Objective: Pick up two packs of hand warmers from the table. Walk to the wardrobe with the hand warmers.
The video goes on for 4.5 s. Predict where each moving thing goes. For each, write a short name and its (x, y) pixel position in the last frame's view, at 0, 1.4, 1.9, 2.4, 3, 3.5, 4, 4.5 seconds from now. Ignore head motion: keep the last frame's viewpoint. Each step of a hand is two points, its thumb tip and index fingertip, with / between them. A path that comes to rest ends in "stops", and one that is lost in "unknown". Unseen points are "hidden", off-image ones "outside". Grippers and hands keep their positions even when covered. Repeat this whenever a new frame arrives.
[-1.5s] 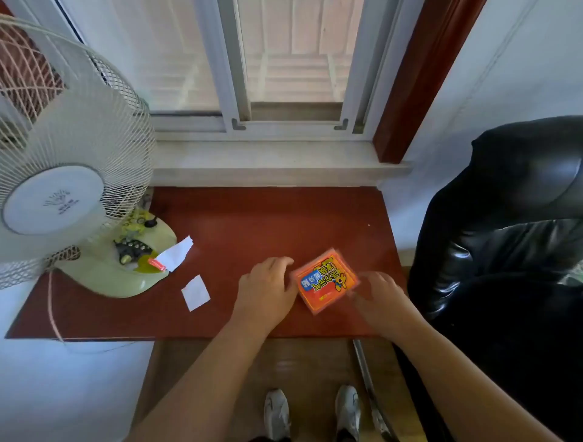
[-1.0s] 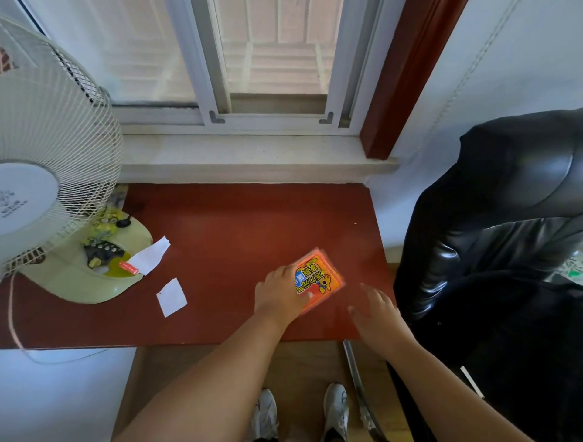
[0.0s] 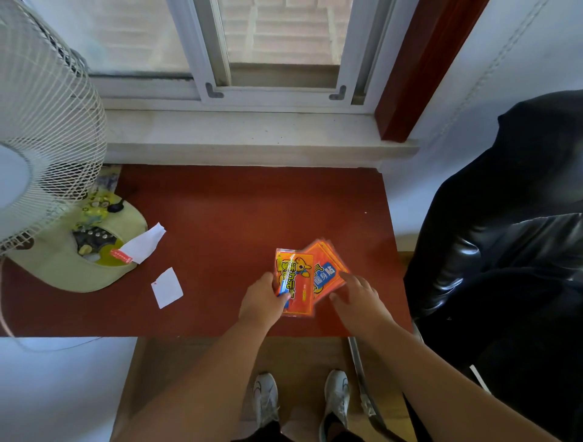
orange hand warmer pack: (294, 283) (311, 267) (399, 246) (376, 229) outside hidden hidden hidden
orange hand warmer pack: (322, 272) (377, 267) (452, 251) (492, 259) hidden hidden hidden hidden
left hand: (286, 294)/(275, 292) (294, 277)/(293, 260) (370, 263)/(373, 233) (352, 222)/(361, 210) outside unknown
right hand: (333, 293)/(341, 270) (403, 240)/(390, 244) (446, 251)/(441, 242) (495, 262)/(499, 260) outside unknown

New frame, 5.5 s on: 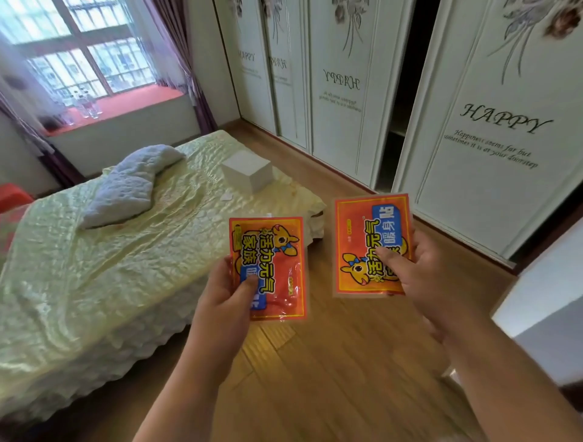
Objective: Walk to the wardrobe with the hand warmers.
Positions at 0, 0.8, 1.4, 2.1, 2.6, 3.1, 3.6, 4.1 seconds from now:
orange hand warmer pack: (268, 268) (319, 146) (294, 122) (317, 91) (339, 79) (336, 61) (326, 56) (318, 56)
orange hand warmer pack: (373, 245) (390, 148) (352, 124) (368, 86) (384, 79) (371, 66) (358, 55) (343, 53)
left hand: (253, 277)/(258, 260) (309, 152)/(314, 139) (287, 126)/(291, 116) (312, 93)/(315, 86) (333, 80)/(336, 76) (331, 63)/(333, 58) (322, 58)/(324, 54) (315, 58)/(316, 54)
right hand: (376, 245)/(378, 230) (392, 146)/(397, 140) (353, 122)/(356, 118) (368, 85)/(370, 82) (385, 77)/(386, 75) (372, 64)/(374, 62) (359, 54)/(360, 53) (344, 53)/(344, 50)

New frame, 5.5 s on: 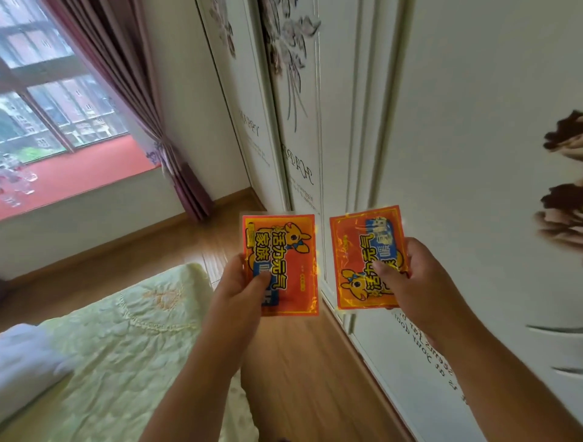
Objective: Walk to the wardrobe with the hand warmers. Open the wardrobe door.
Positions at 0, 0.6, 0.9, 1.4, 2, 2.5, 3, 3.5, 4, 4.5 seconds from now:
orange hand warmer pack: (281, 264) (354, 210) (363, 208) (386, 199) (346, 148) (315, 139) (317, 145) (322, 142) (332, 148) (348, 160)
orange hand warmer pack: (369, 259) (409, 237) (406, 235) (413, 206) hidden hidden hidden hidden hidden hidden
white floral sliding wardrobe door: (492, 191) (492, 191) (492, 191) (492, 191) (492, 191) outside outside outside outside outside
left hand: (265, 272)/(272, 256) (338, 209)/(347, 201) (349, 205)/(359, 199) (372, 193)/(386, 187) (341, 142)/(344, 128) (311, 135)/(311, 125) (314, 139)/(315, 129) (318, 135)/(321, 127) (328, 138)/(331, 131) (347, 150)/(349, 141)
right hand: (374, 259)/(378, 251) (412, 237)/(419, 230) (406, 236)/(412, 229) (413, 197)/(413, 187) (371, 136)/(379, 143) (355, 73)/(392, 8) (371, 98)/(409, 26) (383, 97)/(421, 24) (423, 115)/(480, 32) (435, 160)/(537, 101)

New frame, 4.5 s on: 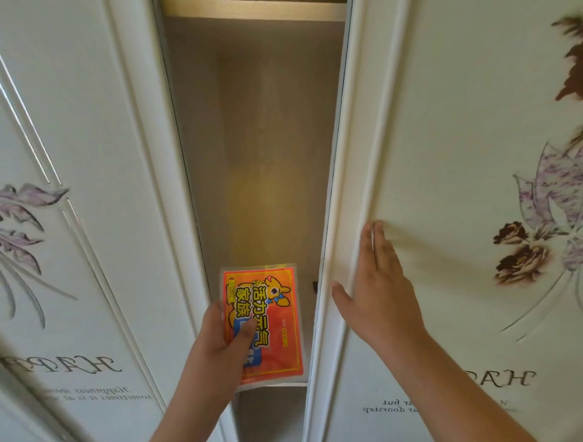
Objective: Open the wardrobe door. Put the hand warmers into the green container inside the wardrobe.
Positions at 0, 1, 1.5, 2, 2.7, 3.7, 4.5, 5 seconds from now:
orange hand warmer pack: (261, 325) (351, 305) (399, 297) (455, 295) (505, 286) outside outside outside
white floral sliding wardrobe door: (510, 228) outside outside outside outside outside stops
left hand: (249, 316)/(247, 306) (331, 299)/(329, 288) (373, 293)/(381, 282) (426, 288)/(429, 278) (474, 275)/(473, 265) outside outside outside
right hand: (333, 280)/(370, 225) (385, 255)/(443, 209) (427, 256)/(481, 212) (485, 256)/(549, 210) (539, 258)/outside outside outside outside

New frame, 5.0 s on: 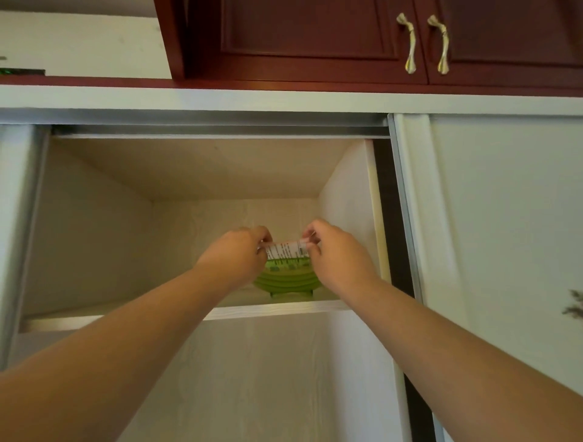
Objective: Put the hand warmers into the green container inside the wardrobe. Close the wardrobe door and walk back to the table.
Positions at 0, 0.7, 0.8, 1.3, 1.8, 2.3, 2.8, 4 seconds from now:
orange hand warmer pack: (287, 251) (284, 260) (284, 263) (279, 275) (271, 294) hidden hidden hidden
orange hand warmer pack: (287, 255) (284, 262) (284, 265) (279, 278) (271, 296) hidden hidden hidden
left hand: (262, 245)/(270, 239) (272, 262)/(272, 253) (272, 267)/(271, 253) (276, 274)/(270, 258) (272, 392)/(270, 355) outside outside unknown
right hand: (307, 241)/(303, 239) (294, 256)/(296, 252) (291, 256)/(294, 254) (290, 266)/(295, 255) (297, 388)/(314, 331) outside unknown

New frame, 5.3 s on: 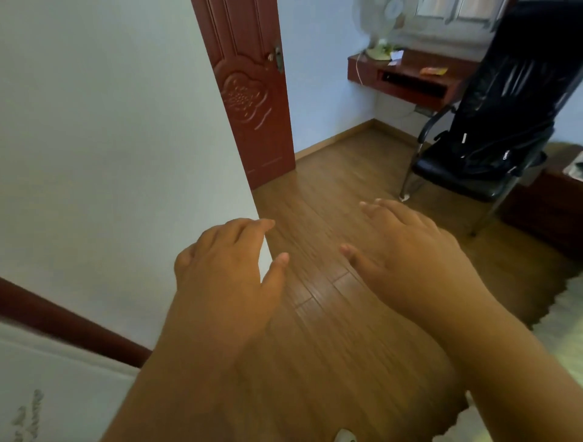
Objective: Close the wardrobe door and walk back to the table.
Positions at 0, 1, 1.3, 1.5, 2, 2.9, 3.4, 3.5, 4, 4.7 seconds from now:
left hand: (289, 250)/(268, 213) (327, 84)/(332, 71) (328, 81)/(331, 70) (341, 75)/(341, 67) (367, 58)/(363, 54) (368, 34)/(367, 30) (378, 18)/(376, 13) (382, 12)/(379, 8) (387, 16)/(385, 14) (399, 9)/(401, 8)
right hand: (338, 241)/(361, 192) (361, 87)/(390, 65) (359, 81)/(381, 64) (372, 79)/(391, 65) (398, 57)/(409, 48) (388, 34)/(399, 27) (396, 19)/(404, 13) (399, 15)/(407, 9) (407, 14)/(414, 10) (415, 11)/(427, 8)

